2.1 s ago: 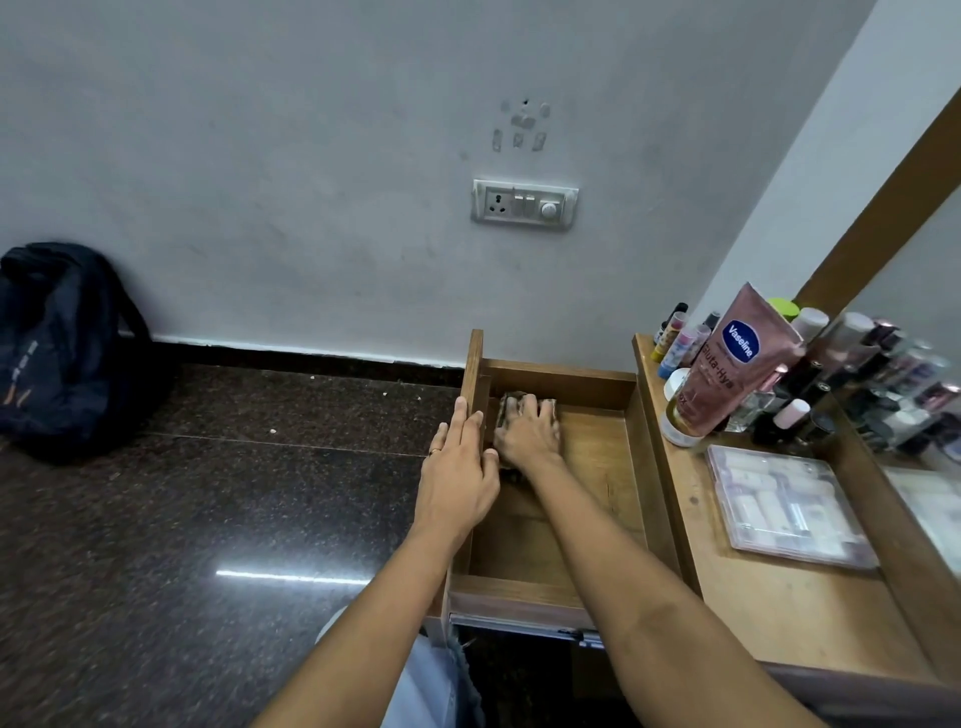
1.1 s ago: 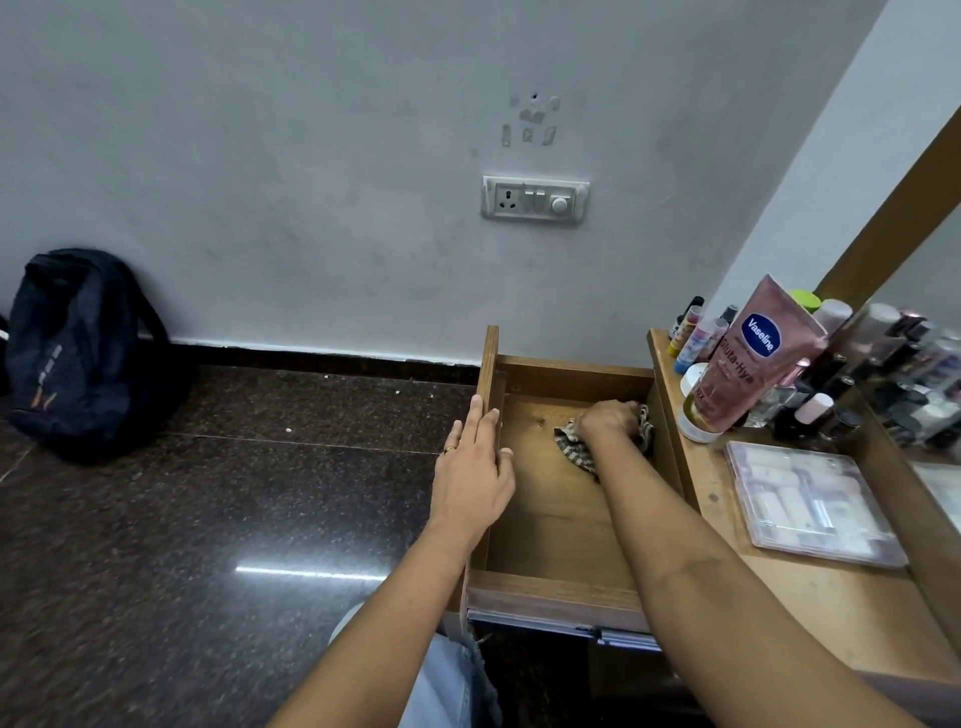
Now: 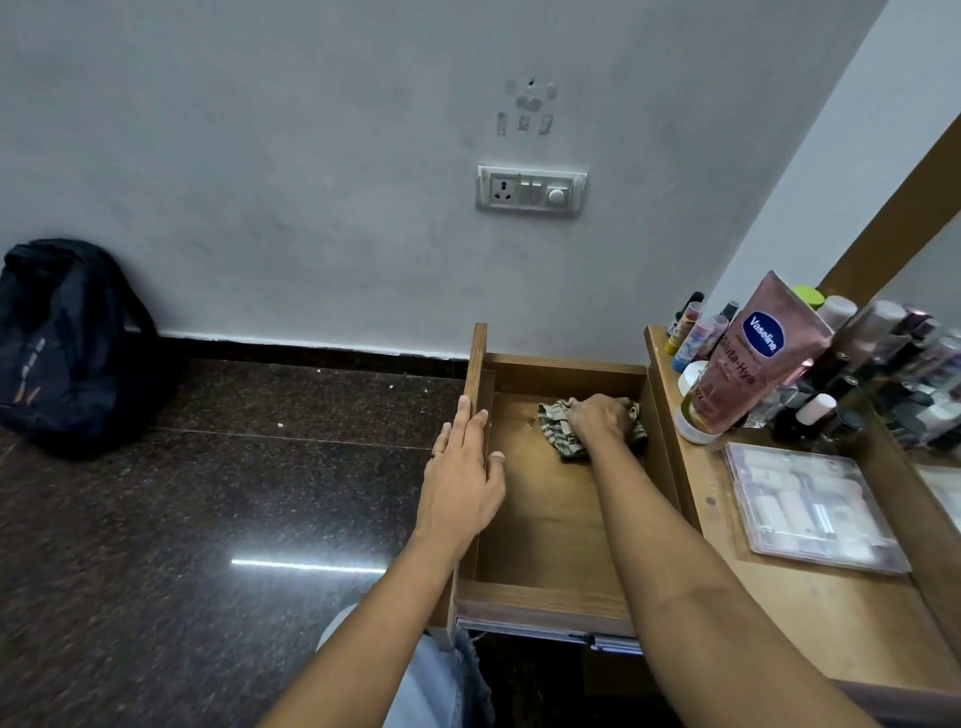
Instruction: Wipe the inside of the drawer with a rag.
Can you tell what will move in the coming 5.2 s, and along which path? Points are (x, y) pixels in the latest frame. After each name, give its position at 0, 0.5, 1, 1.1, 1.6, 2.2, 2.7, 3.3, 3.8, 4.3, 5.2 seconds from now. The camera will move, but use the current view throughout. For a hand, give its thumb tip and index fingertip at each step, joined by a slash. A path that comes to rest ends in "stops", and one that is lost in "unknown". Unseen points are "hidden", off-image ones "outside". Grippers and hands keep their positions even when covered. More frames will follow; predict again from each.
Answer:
checkered rag: (583, 428) (556, 441) (582, 431) (567, 432) (516, 422) (529, 506) (569, 428) (519, 477) (510, 511) (567, 543) (541, 415)
right hand: (588, 409)/(602, 407) (557, 425)/(577, 410) (559, 423)/(597, 403) (544, 427)/(575, 401) (492, 432)/(496, 404) (517, 542)/(499, 484) (548, 446)/(557, 407) (524, 500)/(503, 449) (501, 498)/(505, 494) (572, 546)/(576, 537) (518, 450)/(531, 397)

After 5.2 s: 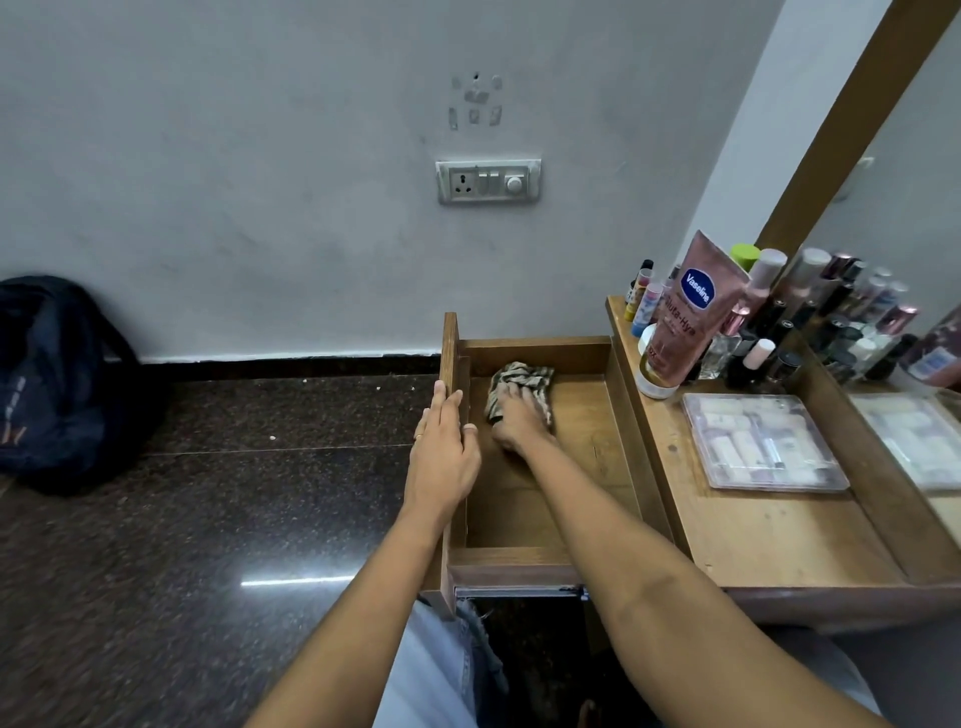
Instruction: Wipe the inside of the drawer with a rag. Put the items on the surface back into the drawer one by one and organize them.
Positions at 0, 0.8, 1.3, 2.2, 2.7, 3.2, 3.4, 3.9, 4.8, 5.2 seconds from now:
checkered rag: (518, 393) (504, 519) (613, 503) (913, 609) (869, 607) stops
clear plastic box: (763, 441) (763, 441) (763, 441) (763, 441) (763, 441) (751, 435) (749, 432) (783, 430) (567, 484) (597, 510)
left hand: (470, 422)/(459, 390) (466, 422)/(457, 391) (470, 436)/(460, 406) (467, 454)/(455, 425) (469, 455)/(456, 422) (536, 446)/(521, 413) (631, 439)/(630, 426) (718, 423)/(732, 441) (524, 479)/(525, 477) (550, 517)/(550, 510)
right hand: (500, 428)/(508, 378) (556, 535)/(508, 531) (617, 458)/(564, 428) (711, 520)/(756, 497) (769, 443)/(835, 446) (688, 460)/(836, 433) (686, 460)/(827, 427) (707, 433)/(862, 418) (686, 488)/(706, 447) (690, 492)/(694, 459)

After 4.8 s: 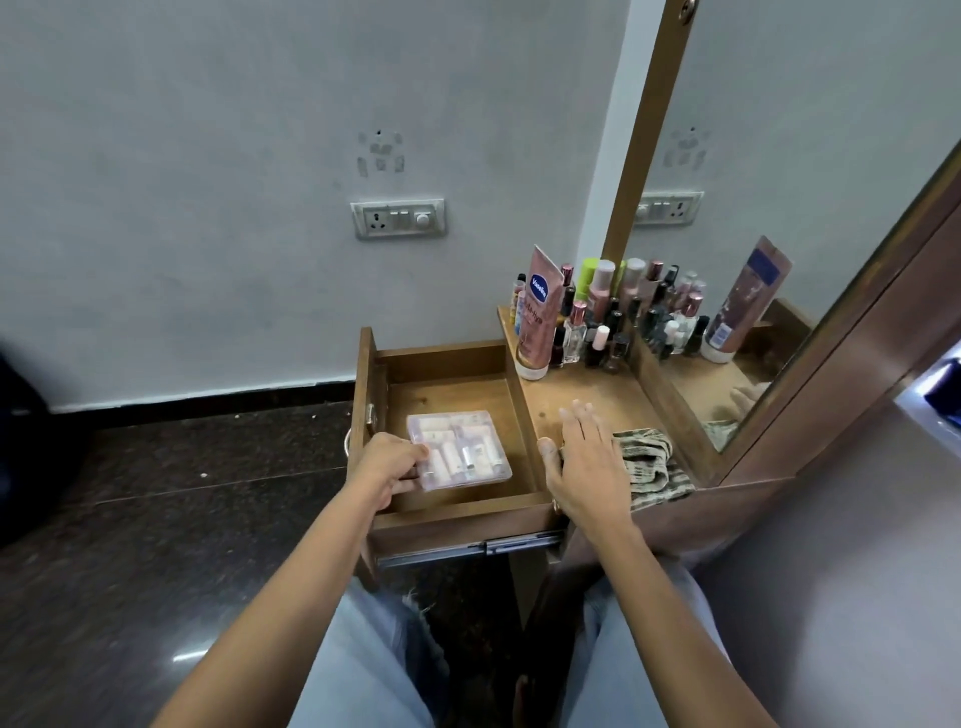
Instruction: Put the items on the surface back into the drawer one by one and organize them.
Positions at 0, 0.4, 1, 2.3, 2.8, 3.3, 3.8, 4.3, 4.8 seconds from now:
clear plastic box: (458, 449) (488, 471) stops
pink Vaseline tube: (539, 311) (539, 311) (539, 311) (424, 399) (410, 458) (412, 467) stops
dark nail polish bottle: (557, 348) (557, 348) (557, 348) (557, 348) (557, 348) (557, 348) (547, 350) (537, 351) (526, 352)
left hand: (428, 453)/(428, 451) (455, 486)/(456, 481) (461, 476)/(456, 477) (356, 432)/(348, 420) (360, 424)/(346, 410) (370, 424)/(359, 408) (381, 426)/(364, 401) (383, 428)/(366, 406) (389, 432)/(364, 400)
right hand: (547, 440)/(563, 409) (550, 442)/(556, 420) (547, 439)/(556, 424) (431, 354)/(435, 349) (420, 444)/(431, 420) (424, 452)/(424, 447) (543, 328)/(541, 308) (562, 349)/(553, 330) (535, 334)/(530, 337)

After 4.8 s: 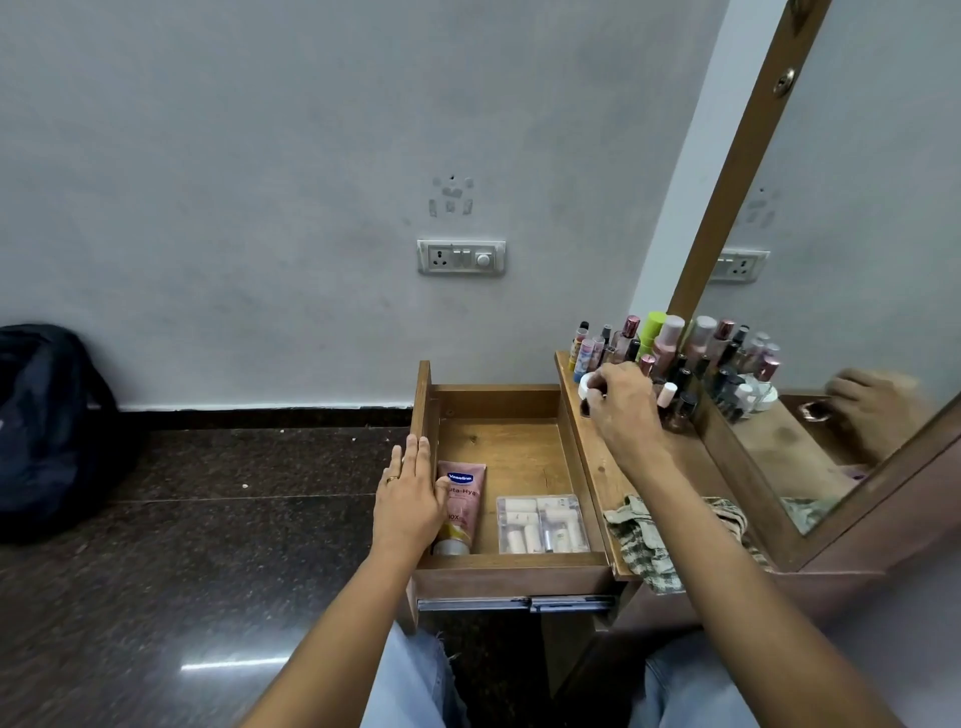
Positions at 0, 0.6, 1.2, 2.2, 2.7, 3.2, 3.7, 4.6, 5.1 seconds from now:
dark nail polish bottle: (587, 402) hidden hidden (556, 412) stops
clear perfume bottle with pink cap: (637, 390) (637, 390) (637, 390) (637, 390) (637, 390) (633, 392) (635, 393) (484, 412) (479, 407)
right hand: (599, 385)/(593, 387) (538, 417)/(528, 402) (551, 403)/(547, 389) (521, 443)/(545, 421) (526, 407)/(534, 386) (653, 378)/(643, 357) (647, 387)/(645, 369) (480, 413)/(499, 395) (475, 421)/(492, 412)

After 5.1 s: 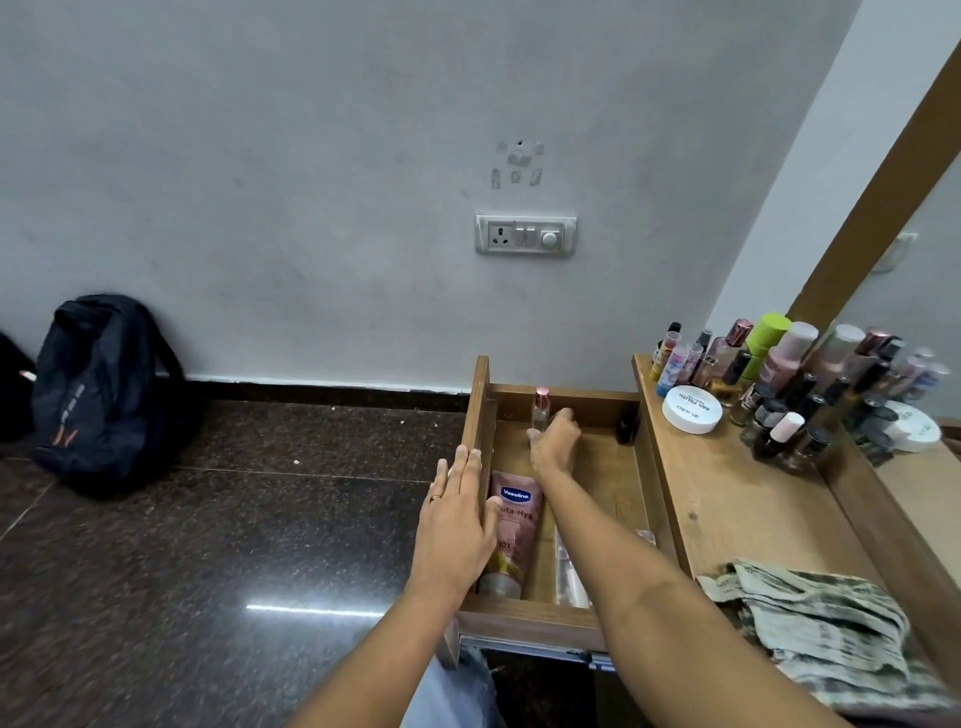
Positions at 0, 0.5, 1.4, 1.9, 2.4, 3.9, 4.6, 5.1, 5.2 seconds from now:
blue and lilac lip balm tube: (671, 369) (671, 369) (671, 370) (661, 363) (502, 413) stops
right hand: (533, 430)/(553, 419) (542, 432)/(554, 418) (678, 366)/(683, 357) (660, 357)/(664, 352) (501, 402)/(497, 395) (517, 431)/(510, 409) (661, 350)/(666, 325) (696, 385)/(697, 384) (706, 354)/(704, 352)

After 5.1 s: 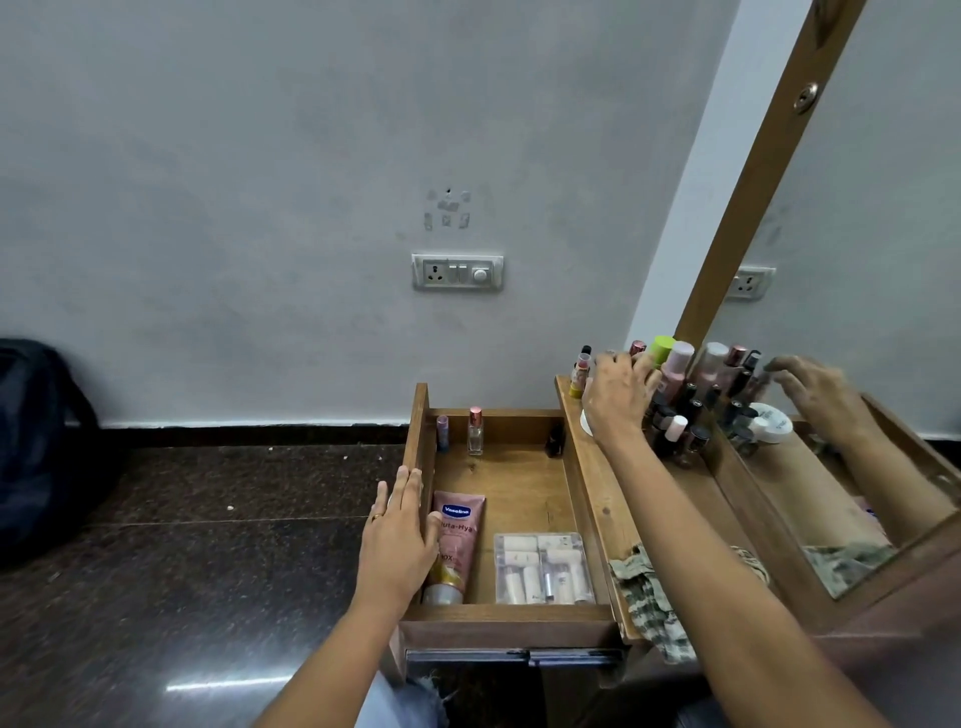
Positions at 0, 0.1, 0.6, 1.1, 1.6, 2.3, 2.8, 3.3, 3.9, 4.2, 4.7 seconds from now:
pink lip balm tube: hidden hidden (594, 366) (472, 424) (450, 432) (449, 432) (449, 438) (443, 434) stops
right hand: (602, 397)/(604, 397) (605, 370)/(605, 369) (721, 368)/(700, 361) (475, 420)/(473, 411) (450, 422)/(446, 416) (452, 419)/(452, 414) (449, 425)/(451, 420) (444, 435)/(445, 429) (442, 432)/(447, 428) (446, 438)/(448, 430) (514, 360)/(508, 344)

